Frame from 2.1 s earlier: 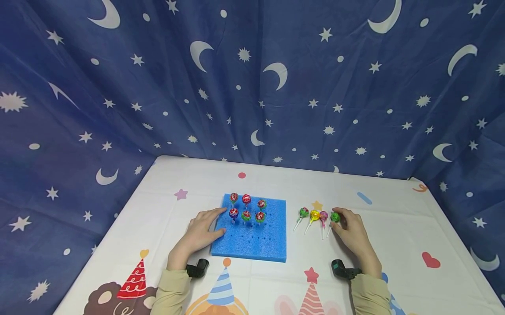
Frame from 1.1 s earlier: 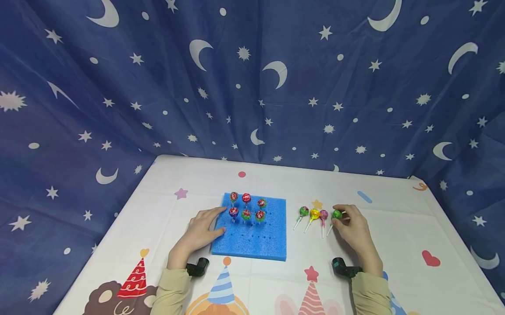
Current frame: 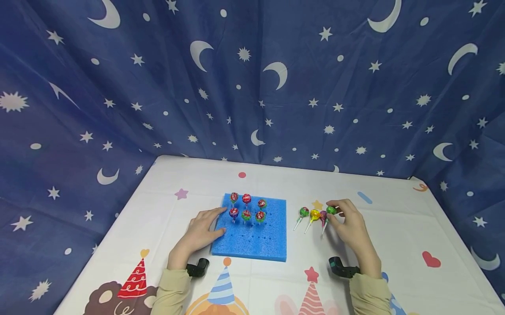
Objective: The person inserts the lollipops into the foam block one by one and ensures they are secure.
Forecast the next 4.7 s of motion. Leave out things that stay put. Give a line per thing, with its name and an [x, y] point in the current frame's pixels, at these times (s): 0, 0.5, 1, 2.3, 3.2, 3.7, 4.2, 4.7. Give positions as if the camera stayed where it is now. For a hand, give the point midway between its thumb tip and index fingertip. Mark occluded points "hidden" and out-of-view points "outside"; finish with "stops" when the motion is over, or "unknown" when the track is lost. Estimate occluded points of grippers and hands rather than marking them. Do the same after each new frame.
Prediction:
green-wrapped lollipop: [331, 211] [320, 210] [309, 211] [282, 215] [276, 215] [273, 216] stops
right hand: [328, 210] [316, 210] [305, 210] [278, 216] [272, 215] [269, 217] stops

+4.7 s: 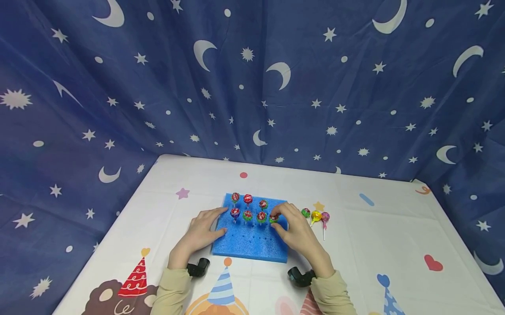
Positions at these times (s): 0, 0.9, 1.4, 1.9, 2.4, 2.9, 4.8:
right hand: [271, 220] [275, 219] [276, 220] [289, 216] [304, 213] [317, 215] [323, 217]

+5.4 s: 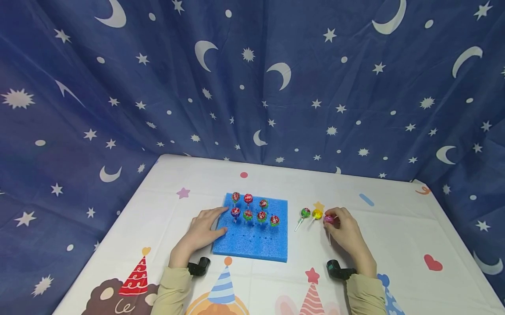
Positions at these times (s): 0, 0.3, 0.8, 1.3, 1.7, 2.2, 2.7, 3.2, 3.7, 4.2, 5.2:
pink-wrapped lollipop: [329, 219] [330, 218] [328, 214] [322, 212] [312, 213] [302, 217] [294, 221] [284, 224] [264, 225] [245, 225] [236, 226]
right hand: [325, 219] [326, 217] [325, 214] [318, 213] [308, 215] [298, 220] [289, 223] [277, 227] [258, 229] [239, 228] [231, 228]

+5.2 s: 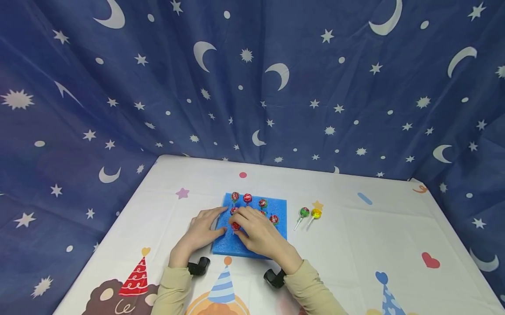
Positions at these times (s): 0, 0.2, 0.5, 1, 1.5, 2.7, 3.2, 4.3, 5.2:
right hand: [231, 227] [230, 227] [230, 228] [229, 228] [229, 230] [244, 223] [263, 214] [308, 203] [318, 208]

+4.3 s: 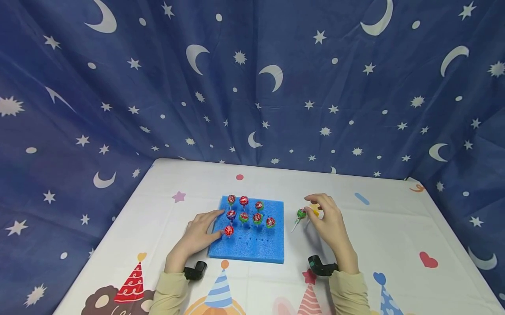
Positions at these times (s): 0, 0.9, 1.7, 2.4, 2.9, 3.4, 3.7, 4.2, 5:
right hand: [304, 204] [315, 209] [311, 212] [309, 214] [310, 215] [311, 214] [310, 212] [306, 212] [302, 213]

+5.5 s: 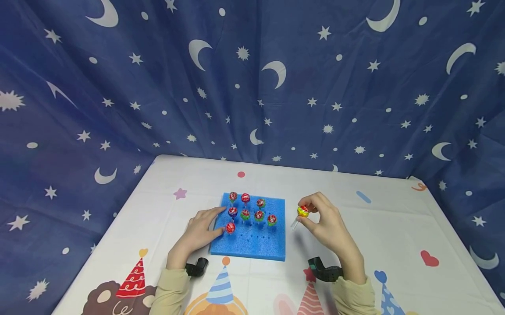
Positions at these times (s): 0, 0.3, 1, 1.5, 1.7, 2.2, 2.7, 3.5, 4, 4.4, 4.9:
yellow-wrapped lollipop: [303, 211] [297, 213] [272, 219] [255, 226] [253, 227] [251, 228] [251, 226] [248, 228] [248, 229] [245, 228] [243, 227]
right hand: [298, 214] [291, 216] [266, 222] [248, 229] [247, 230] [246, 232] [246, 229] [243, 231] stops

